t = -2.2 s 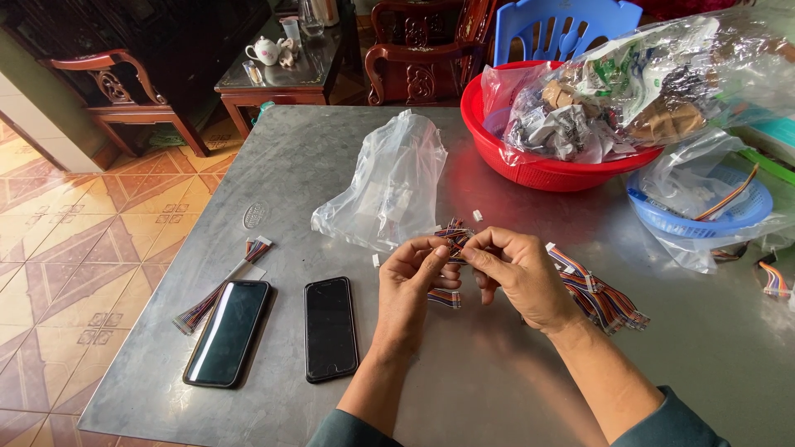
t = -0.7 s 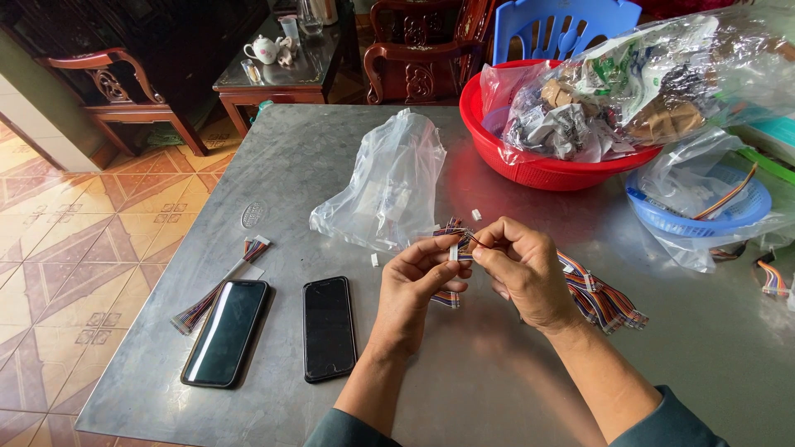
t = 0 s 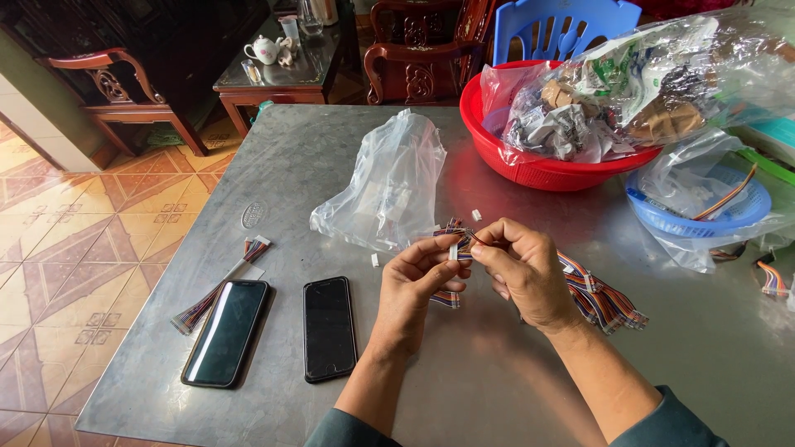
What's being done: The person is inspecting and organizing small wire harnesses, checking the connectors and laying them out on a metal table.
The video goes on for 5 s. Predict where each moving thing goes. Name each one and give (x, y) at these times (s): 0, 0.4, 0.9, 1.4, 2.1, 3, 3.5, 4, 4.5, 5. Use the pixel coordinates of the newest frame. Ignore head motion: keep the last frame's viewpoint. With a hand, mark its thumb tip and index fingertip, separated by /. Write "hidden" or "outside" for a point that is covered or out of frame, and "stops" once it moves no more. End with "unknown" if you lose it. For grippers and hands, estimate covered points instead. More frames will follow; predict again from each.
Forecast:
left hand: (459, 262)/(455, 238) (457, 261)/(453, 237) (456, 261)/(453, 236) (456, 261)/(453, 236) (456, 261)/(453, 236) (446, 251)/(448, 244) (446, 249)/(447, 246) (448, 252)/(449, 253) (457, 264)/(457, 245) (457, 264)/(456, 240)
right hand: (471, 251)/(475, 254) (470, 252)/(476, 254) (472, 252)/(475, 255) (470, 252)/(474, 257) (469, 249)/(473, 256) (474, 237)/(464, 250) (460, 256)/(457, 258) (462, 260)/(462, 257) (474, 255)/(478, 256) (475, 258)/(481, 258)

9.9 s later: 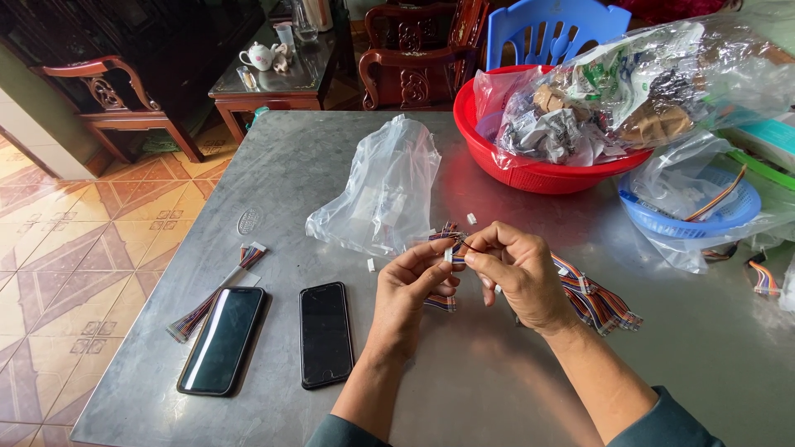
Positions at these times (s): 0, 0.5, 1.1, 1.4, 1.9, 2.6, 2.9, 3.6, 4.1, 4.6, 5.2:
left hand: (451, 264)/(451, 242) (452, 265)/(451, 242) (450, 265)/(448, 242) (450, 264)/(449, 241) (449, 264)/(448, 241) (446, 266)/(448, 245) (442, 265)/(444, 247) (445, 257)/(448, 259) (453, 268)/(453, 245) stops

